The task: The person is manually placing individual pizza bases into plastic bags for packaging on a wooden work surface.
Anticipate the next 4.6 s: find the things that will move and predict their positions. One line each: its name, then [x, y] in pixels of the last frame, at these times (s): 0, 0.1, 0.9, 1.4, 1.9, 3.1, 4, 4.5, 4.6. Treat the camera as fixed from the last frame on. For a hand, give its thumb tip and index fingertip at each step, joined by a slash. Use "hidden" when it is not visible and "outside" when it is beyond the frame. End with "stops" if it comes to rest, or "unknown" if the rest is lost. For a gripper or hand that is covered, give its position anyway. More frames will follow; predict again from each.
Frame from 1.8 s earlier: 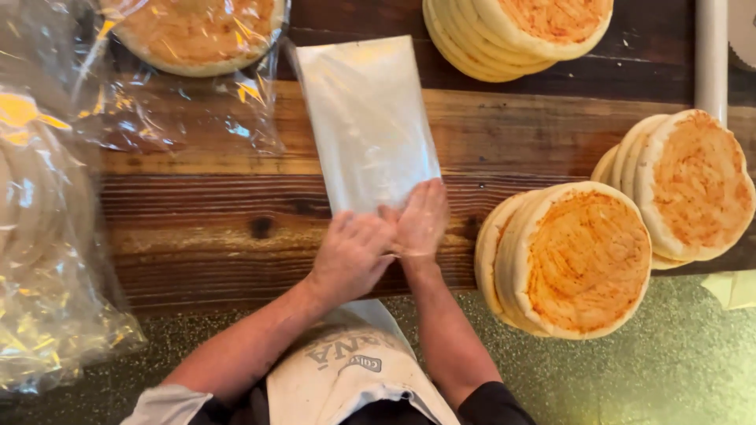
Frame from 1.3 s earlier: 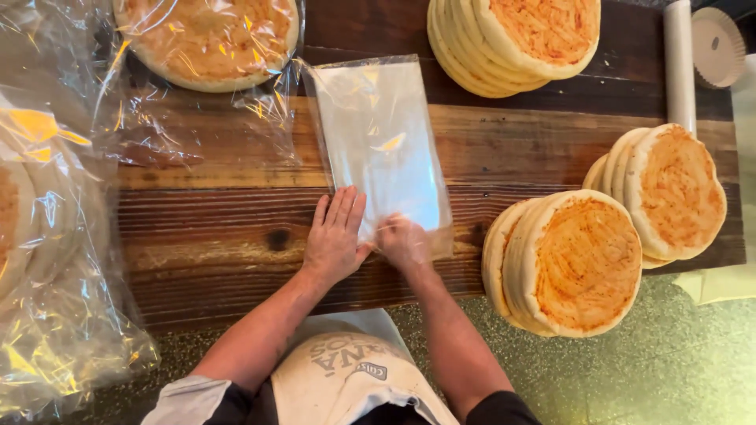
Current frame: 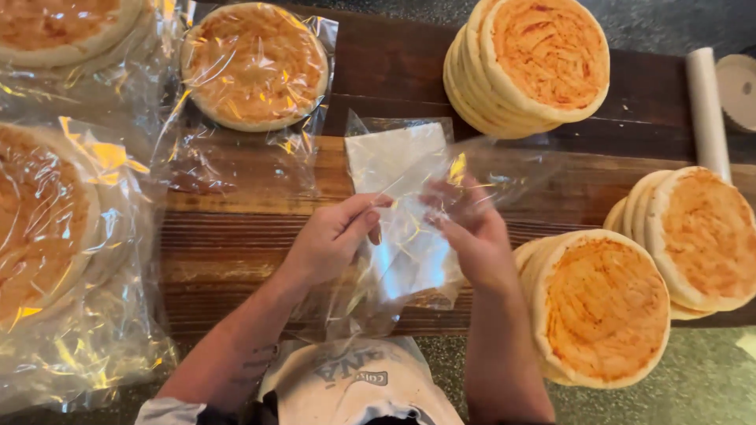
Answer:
clear plastic bag: [413, 230] [417, 216] [408, 214] [416, 195] [409, 187] [389, 177] [361, 165] [379, 181] [380, 197]
sauced pizza base: [600, 309] [600, 309] [600, 309] [600, 309] [600, 309] [596, 308] [385, 281] [381, 281] [378, 274]
left hand: [372, 211]/[390, 205] [377, 207]/[395, 196] [414, 125]/[420, 88] [420, 250]/[423, 247] [426, 227]/[423, 225] [387, 218]/[386, 211] [386, 216]/[386, 220] [306, 250]/[300, 248] [305, 282]/[298, 280]
right hand: [440, 212]/[455, 179] [442, 194]/[446, 190] [485, 214]/[481, 232] [437, 248]/[433, 273] [424, 268]/[457, 246] [628, 338]/[649, 348] [439, 308]/[458, 294] [454, 269]/[457, 271] [452, 302]/[456, 304]

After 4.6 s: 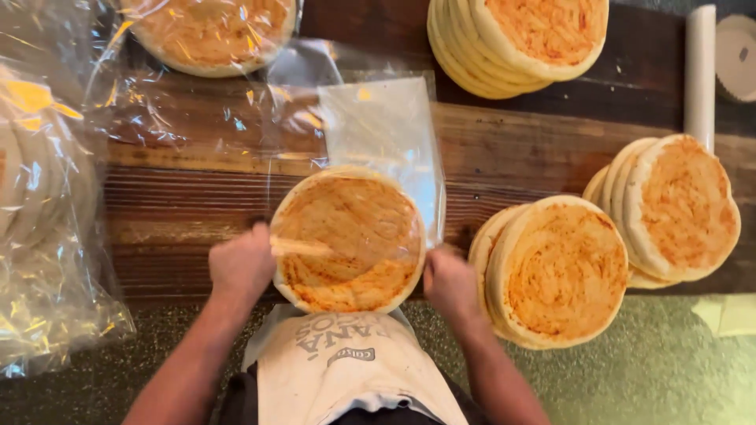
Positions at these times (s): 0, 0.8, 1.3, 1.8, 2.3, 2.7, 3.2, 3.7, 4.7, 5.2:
clear plastic bag: [351, 159] outside [190, 13] [194, 43] stops
sauced pizza base: [347, 241] outside outside [193, 8] stops
clear plastic bag: hidden hidden hidden hidden hidden hidden [382, 175] [343, 293] [375, 173] [350, 132]
pack of plastic bags: [380, 142] [380, 142] [380, 142] [380, 142] [384, 160] [381, 154] [374, 161] [374, 160] [379, 153] [379, 153]
left hand: [268, 248]/[261, 246] outside [221, 102]/[212, 48] [353, 225]/[367, 214] [378, 260]/[380, 250] [390, 263]/[386, 254] [367, 263]/[359, 217] [365, 234]/[353, 193] [334, 107]/[339, 80] [394, 203]/[394, 200]
right hand: [423, 270]/[427, 272] outside [297, 156]/[293, 137] [410, 260]/[406, 270] [405, 286]/[402, 279] [387, 238]/[404, 215] [385, 230]/[407, 216] [339, 354]/[343, 362] [464, 188]/[467, 193] [403, 199]/[404, 212]

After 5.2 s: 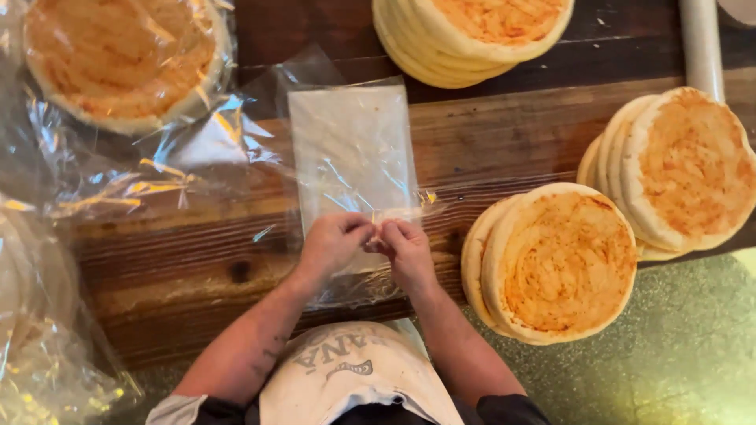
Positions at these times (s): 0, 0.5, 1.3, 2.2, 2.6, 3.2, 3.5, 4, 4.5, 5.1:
clear plastic bag: [313, 165] [313, 173] [320, 156] [304, 159] [296, 156] [324, 164] [331, 236] outside [125, 89] [125, 89]
sauced pizza base: [563, 261] [563, 261] [563, 261] [567, 306] [362, 278] [351, 271] [337, 257] [227, 13] [117, 42] [117, 42]
left hand: [373, 228]/[374, 225] [377, 211]/[379, 201] [309, 215]/[303, 215] [305, 219]/[315, 213] [314, 228]/[325, 224] [261, 288]/[252, 287] [274, 354]/[279, 372] outside [89, 196]/[66, 176] [355, 290]/[354, 280]
right hand: [383, 222]/[385, 236] [361, 249]/[391, 218] [562, 256]/[606, 255] [607, 400]/[655, 378] [409, 315]/[422, 296] [423, 250]/[427, 252] [437, 323]/[438, 326] outside [267, 190]/[265, 168] [396, 283]/[393, 287]

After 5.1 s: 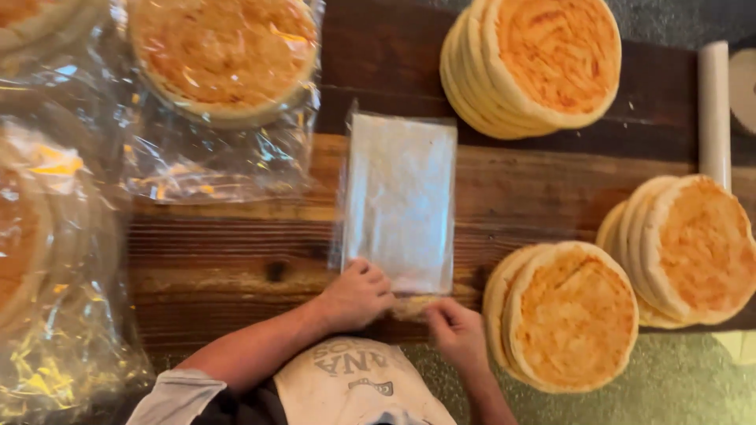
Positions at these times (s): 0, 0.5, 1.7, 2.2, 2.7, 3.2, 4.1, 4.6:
clear plastic bag: hidden hidden [396, 223] [380, 289] [473, 396] [448, 276] [389, 195] [392, 193]
pack of plastic bags: [399, 207] [408, 203] [393, 206] [412, 215] [404, 195] stops
left hand: [382, 310]/[384, 300] [409, 314]/[408, 283] [369, 303]/[366, 254] [387, 268]/[376, 222] [357, 299]/[395, 289] [422, 230]/[418, 207] [400, 265]/[397, 264] [411, 284]/[408, 271]
right hand: [426, 310]/[422, 312] [426, 266]/[439, 249] [397, 271]/[404, 274] [363, 391]/[369, 407] outside [537, 328]/[542, 290] [427, 274]/[430, 291] [418, 276]/[422, 284]

